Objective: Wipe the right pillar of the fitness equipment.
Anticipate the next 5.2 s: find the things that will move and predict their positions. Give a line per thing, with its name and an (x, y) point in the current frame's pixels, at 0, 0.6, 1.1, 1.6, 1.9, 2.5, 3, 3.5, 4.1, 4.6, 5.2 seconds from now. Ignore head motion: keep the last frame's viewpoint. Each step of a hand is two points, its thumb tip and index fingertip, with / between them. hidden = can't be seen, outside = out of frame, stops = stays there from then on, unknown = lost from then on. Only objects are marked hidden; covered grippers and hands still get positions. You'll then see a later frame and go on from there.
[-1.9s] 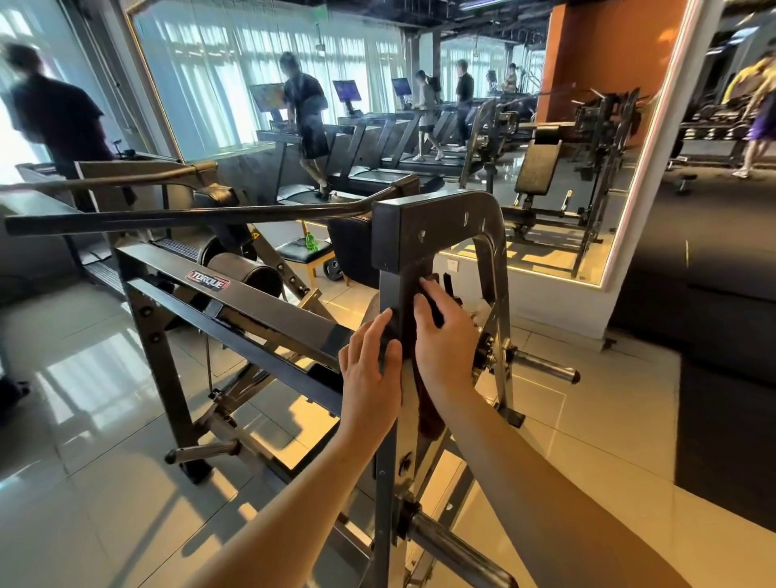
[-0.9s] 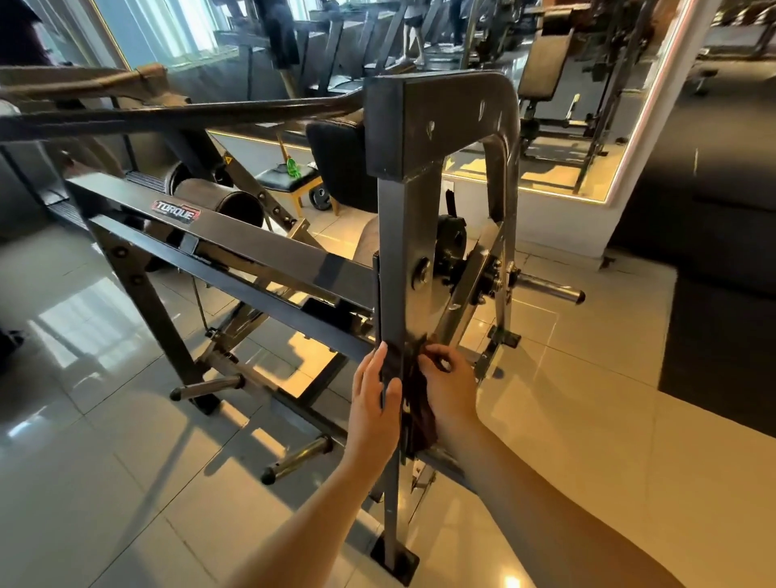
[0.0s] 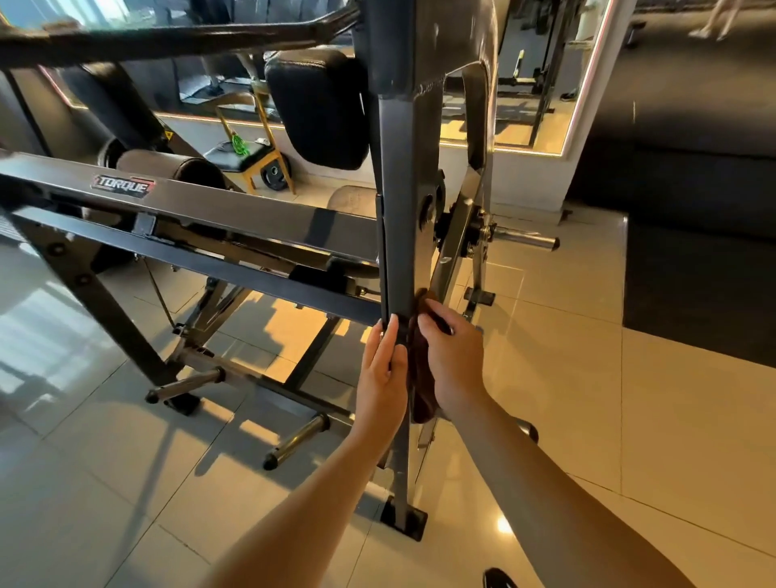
dark reddish-brown cloth: (421, 361) (412, 349) (417, 349) (429, 352) (432, 353) (436, 416) (385, 362) (395, 373) (405, 398) (411, 410) (424, 500)
left hand: (398, 345)/(396, 316) (412, 343)/(401, 315) (403, 347)/(394, 317) (411, 360)/(397, 329) (419, 366)/(396, 340) (442, 429)/(423, 398) (412, 378)/(399, 349) (413, 384)/(394, 362) (408, 404)/(389, 386) (408, 412)/(392, 392) (424, 498)/(408, 479)
right hand: (427, 314)/(427, 298) (420, 324)/(426, 299) (425, 320)/(427, 299) (429, 315)/(426, 295) (433, 322)/(428, 305) (444, 406)/(429, 401) (448, 371)/(432, 362) (431, 375)/(418, 365) (427, 377)/(415, 359) (429, 394)/(415, 381) (432, 478)/(419, 472)

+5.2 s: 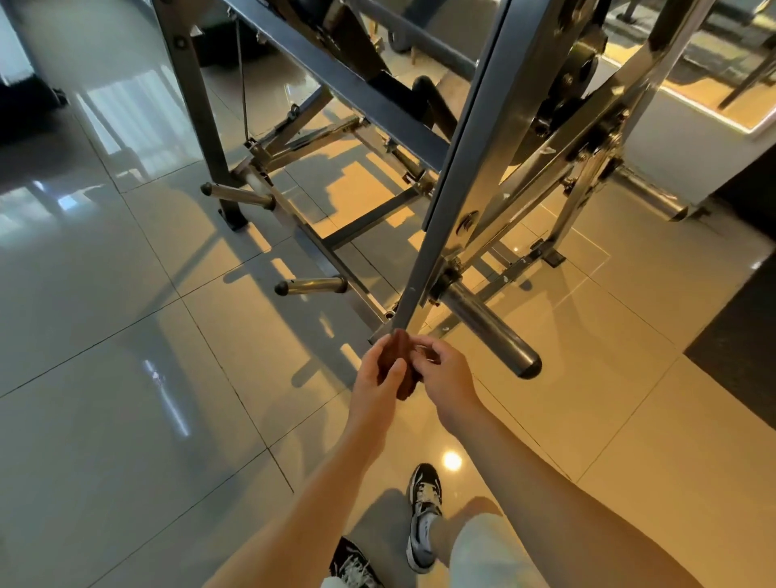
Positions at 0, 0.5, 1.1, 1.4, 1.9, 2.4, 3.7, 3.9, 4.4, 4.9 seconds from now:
dark reddish-brown cloth: (399, 361) (394, 359) (392, 344) (392, 344) (396, 344) (415, 317) (411, 313) (405, 339) (400, 339) (393, 360)
left hand: (400, 359)/(393, 338) (393, 363)/(385, 344) (391, 349)/(388, 339) (390, 348)/(386, 336) (397, 348)/(393, 337) (412, 323)/(409, 308) (409, 322)/(408, 302) (401, 342)/(398, 322) (397, 345)/(392, 326) (388, 363)/(383, 348)
right hand: (415, 348)/(406, 338) (427, 349)/(421, 340) (404, 341)/(410, 333) (403, 338)/(408, 328) (411, 334)/(413, 329) (425, 320)/(421, 308) (424, 328)/(414, 320) (422, 344)/(422, 330) (413, 356)/(421, 334) (409, 355)/(414, 333)

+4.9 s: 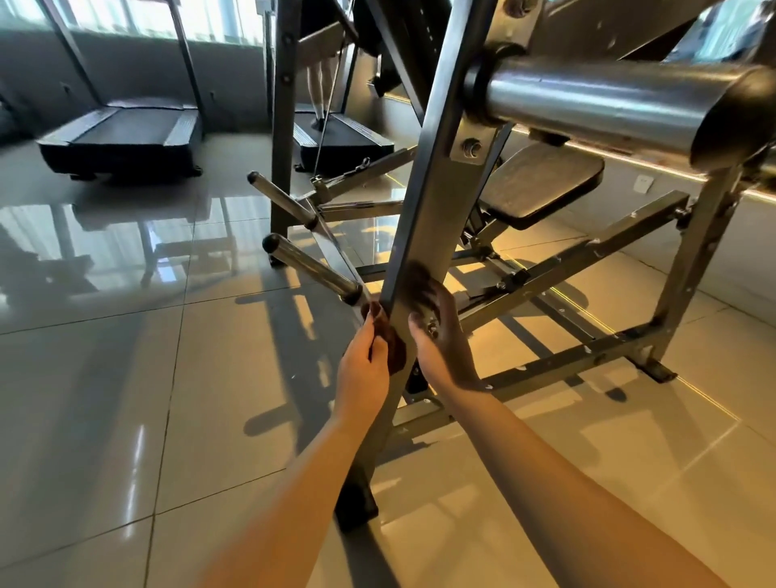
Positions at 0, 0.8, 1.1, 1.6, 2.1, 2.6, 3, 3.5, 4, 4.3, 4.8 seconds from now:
dark reddish-brown cloth: (386, 336) (390, 336) (378, 387) (367, 324) (379, 330) (394, 267) (390, 277) (383, 302) (369, 329) (369, 334) (298, 371)
left hand: (376, 336)/(374, 309) (396, 334)/(388, 312) (368, 368)/(366, 350) (362, 328)/(365, 303) (370, 331)/(373, 300) (386, 266)/(391, 235) (384, 273)/(390, 243) (380, 289)/(384, 262) (367, 311)/(369, 303) (378, 341)/(375, 317) (316, 336)/(324, 331)
right hand: (413, 312)/(431, 276) (414, 332)/(407, 307) (386, 354)/(383, 342) (410, 335)/(417, 332) (398, 330)/(399, 316) (412, 272)/(415, 262) (417, 270)/(420, 257) (411, 280)/(422, 263) (400, 315)/(412, 305) (407, 322)/(409, 314) (316, 341)/(325, 330)

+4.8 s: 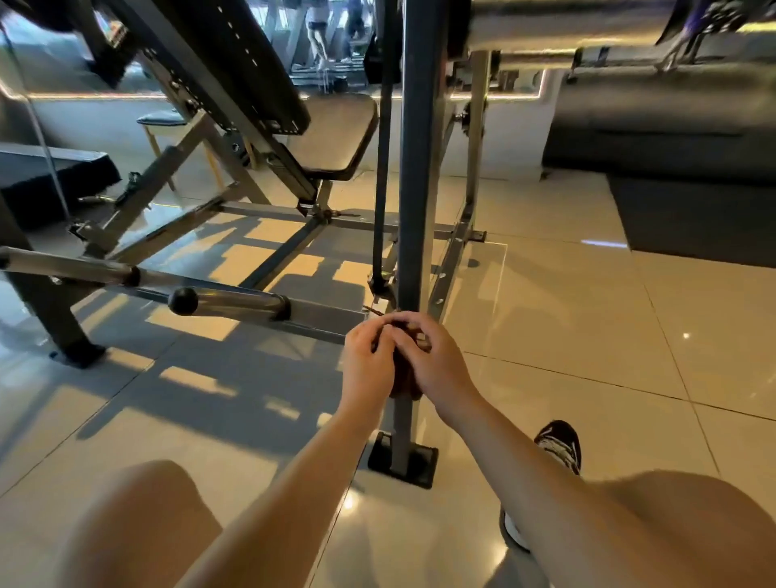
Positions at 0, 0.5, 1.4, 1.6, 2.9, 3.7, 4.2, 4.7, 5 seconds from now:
dark reddish-brown cloth: (401, 364) (382, 356) (379, 315) (381, 255) (378, 229) (380, 233) (379, 241) (381, 253) (389, 199)
left hand: (388, 325)/(400, 313) (380, 348)/(376, 329) (387, 318)/(384, 296) (390, 266)/(388, 249) (385, 240)/(395, 211) (387, 244)/(398, 215) (389, 249)/(393, 218) (383, 264)/(379, 227) (362, 188)/(393, 171)
right hand: (398, 327)/(393, 314) (397, 337)/(392, 326) (393, 288)/(405, 270) (398, 269)/(405, 250) (409, 254)/(426, 239) (406, 260)/(416, 240) (403, 270)/(415, 247) (401, 272)/(413, 261) (389, 216)/(403, 193)

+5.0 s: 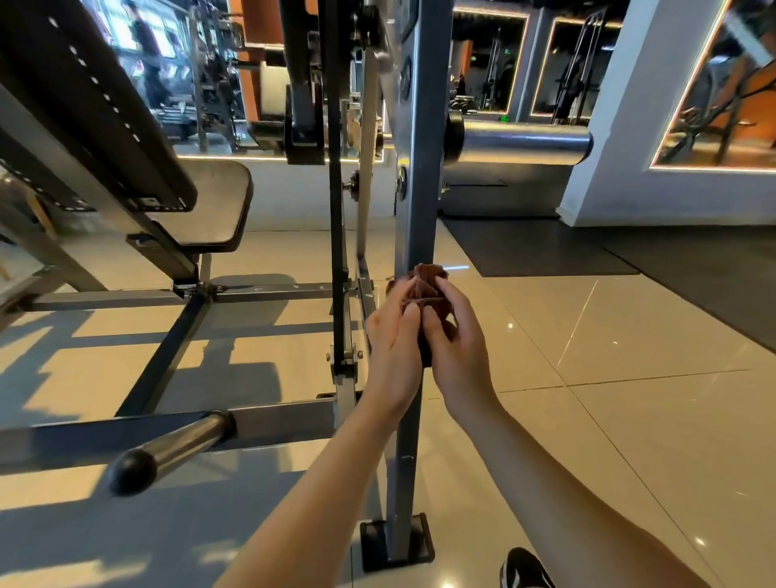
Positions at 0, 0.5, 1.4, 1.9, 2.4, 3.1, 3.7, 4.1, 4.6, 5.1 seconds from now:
dark reddish-brown cloth: (424, 295) (423, 292) (412, 435) (401, 471) (379, 438) (379, 479) (381, 478) (396, 459) (411, 453) (409, 447)
left hand: (423, 294)/(430, 270) (406, 311)/(418, 292) (386, 451)/(391, 435) (401, 484)/(396, 456) (389, 455)/(386, 434) (386, 495)/(382, 469) (388, 490)/(381, 472) (399, 463)/(383, 447) (420, 452)/(397, 439) (426, 446)/(407, 434)
right hand: (417, 309)/(420, 284) (423, 310)/(425, 283) (413, 440)/(410, 421) (413, 468)/(403, 452) (414, 443)/(413, 430) (412, 473)/(413, 461) (414, 464)/(411, 456) (420, 448)/(412, 444) (440, 441)/(425, 431) (431, 424)/(417, 417)

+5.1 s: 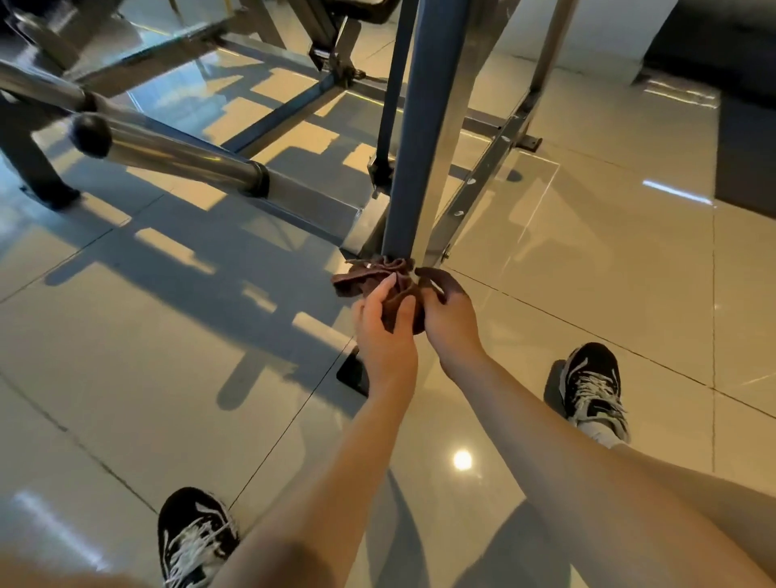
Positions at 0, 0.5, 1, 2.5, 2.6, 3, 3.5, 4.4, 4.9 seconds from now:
dark reddish-brown cloth: (383, 289) (385, 316) (388, 343) (479, 308) (490, 299) (501, 249) (462, 212) (492, 121) (539, 45)
left hand: (403, 300)/(390, 274) (387, 315)/(367, 298) (389, 339)/(366, 327) (463, 300)/(446, 291) (476, 295)/(460, 284) (471, 257)/(449, 244) (454, 213)/(429, 185) (483, 112)/(441, 77) (507, 66)/(479, 6)
right hand: (428, 283)/(419, 267) (422, 289)/(420, 267) (445, 283)/(435, 270) (484, 284)/(463, 276) (497, 279)/(472, 269) (503, 224)/(490, 211) (452, 210)/(445, 194) (478, 115)/(473, 100) (526, 31)/(508, 9)

